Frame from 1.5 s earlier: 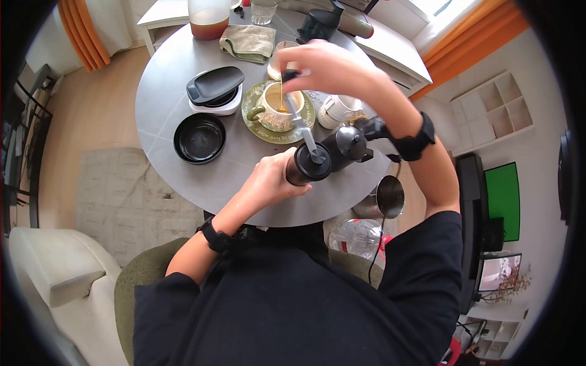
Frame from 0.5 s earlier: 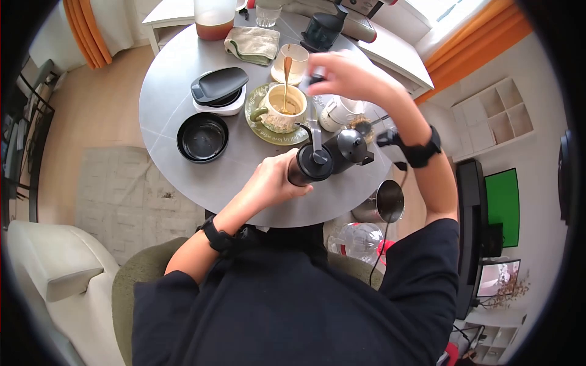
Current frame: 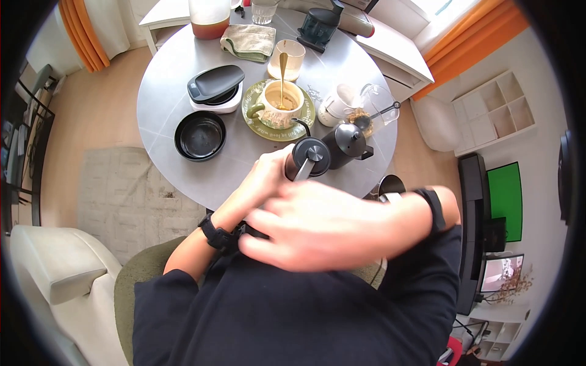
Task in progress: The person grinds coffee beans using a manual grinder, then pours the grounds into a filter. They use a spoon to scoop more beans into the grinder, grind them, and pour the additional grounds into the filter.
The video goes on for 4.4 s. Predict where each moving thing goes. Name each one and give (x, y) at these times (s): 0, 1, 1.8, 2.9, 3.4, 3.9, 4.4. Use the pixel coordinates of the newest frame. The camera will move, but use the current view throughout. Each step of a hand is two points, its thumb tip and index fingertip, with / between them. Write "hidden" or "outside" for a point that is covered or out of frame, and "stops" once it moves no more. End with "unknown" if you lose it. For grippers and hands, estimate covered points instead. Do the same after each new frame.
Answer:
black manual coffee grinder: (307, 160) (312, 146) (305, 160) (305, 160) (313, 151) (306, 161) (314, 147)
right hand: (277, 246)/(277, 234) (245, 220)/(244, 198) (381, 162)/(382, 148) (377, 217)/(382, 183) (248, 193)/(249, 180) (377, 157)/(388, 145) (239, 204)/(236, 176)

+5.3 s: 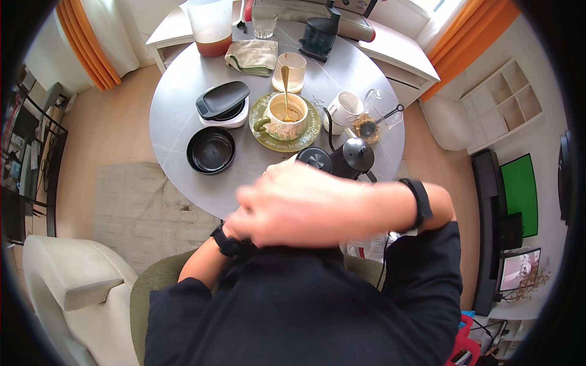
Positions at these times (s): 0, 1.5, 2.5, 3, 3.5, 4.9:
right hand: (265, 230)/(255, 210) (378, 154)/(377, 135) (286, 122)/(274, 103) (265, 115)/(230, 110) (295, 102)/(288, 90) (381, 177)/(383, 160)

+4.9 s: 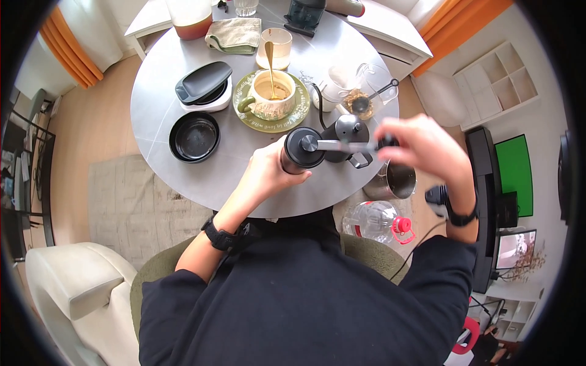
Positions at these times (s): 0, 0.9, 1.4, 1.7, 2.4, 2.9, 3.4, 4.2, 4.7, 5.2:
right hand: (379, 157)/(381, 139) (314, 80)/(317, 62) (349, 244)/(351, 232) (227, 175)/(220, 161) (378, 156)/(383, 133) (262, 233)/(257, 214) (318, 83)/(326, 65) (238, 216)/(234, 193) (324, 88)/(335, 71) (347, 250)/(350, 226)

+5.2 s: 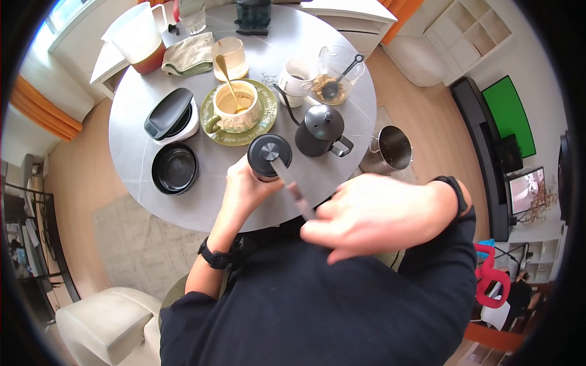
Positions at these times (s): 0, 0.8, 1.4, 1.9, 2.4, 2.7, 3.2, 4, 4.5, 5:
black manual coffee grinder: (269, 158) (269, 159) (269, 160) (270, 159) (270, 160) (269, 159) (268, 159) (269, 158) (269, 177) (270, 159)
right hand: (337, 251)/(332, 228) (247, 87)/(238, 67) (343, 250)/(323, 232) (198, 129)/(181, 109) (359, 150)/(355, 120) (321, 255)/(309, 245) (194, 138)/(191, 115) (356, 232)/(343, 205) (189, 202)/(186, 176) (348, 142)/(358, 111)

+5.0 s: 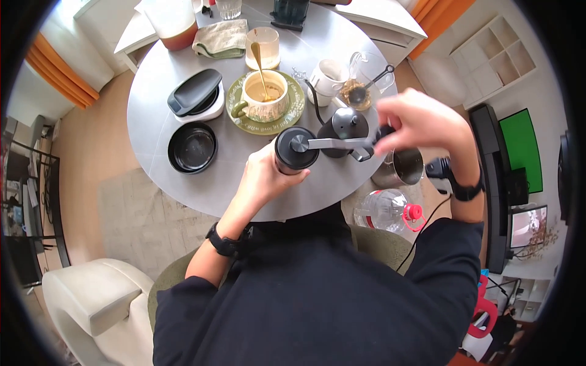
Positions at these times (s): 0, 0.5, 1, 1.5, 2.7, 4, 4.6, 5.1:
black manual coffee grinder: (295, 152) (297, 150) (294, 152) (297, 153) (259, 114) (104, 106) (118, 102) (219, 52)
small glass grounds jar: hidden hidden hidden hidden (272, 162) (207, 73) (202, 68) (255, 112)
left hand: (304, 171)/(293, 158) (307, 177)/(295, 158) (304, 170)/(293, 158) (296, 175)/(288, 154) (293, 117)/(275, 89) (132, 85)/(125, 80) (144, 85)/(135, 81) (251, 38)/(225, 30)
right hand: (374, 147)/(387, 119) (253, 225)/(250, 211) (333, 95)/(340, 71) (285, 271)/(269, 241) (256, 185)/(254, 127) (208, 91)/(212, 48) (205, 84)/(215, 50) (232, 126)/(268, 87)

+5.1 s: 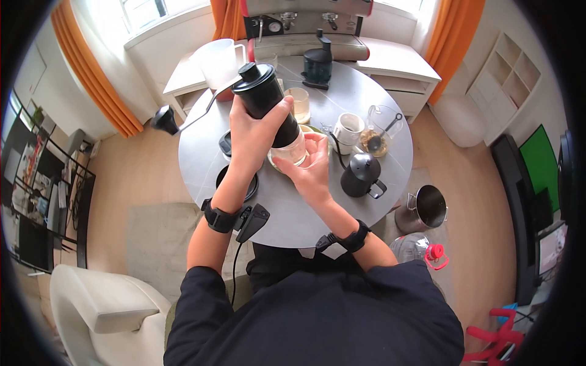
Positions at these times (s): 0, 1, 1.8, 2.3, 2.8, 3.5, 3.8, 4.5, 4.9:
black manual coffee grinder: (269, 108) (289, 133) (238, 91) (242, 96) stops
small glass grounds jar: (290, 150) (305, 185) (245, 113) stops
black oval dosing tray: (241, 137) (241, 137) (241, 137) (241, 137) (241, 137) (280, 117) (332, 107) (285, 103) (241, 133)
left hand: (288, 100)/(271, 93) (297, 130)/(305, 114) (247, 93)/(235, 91) (248, 100)/(239, 97) (245, 137)/(222, 117) (277, 137)/(265, 111) (320, 121)/(324, 87) (284, 124)/(267, 96) (242, 149)/(222, 130)
right hand: (274, 160)/(300, 135) (321, 160)/(280, 173) (415, 187)/(405, 178) (407, 184)/(403, 180) (409, 187)/(405, 185) (376, 183)/(381, 179) (375, 185)/(379, 184) (371, 189)/(376, 190) (373, 185)/(379, 187)

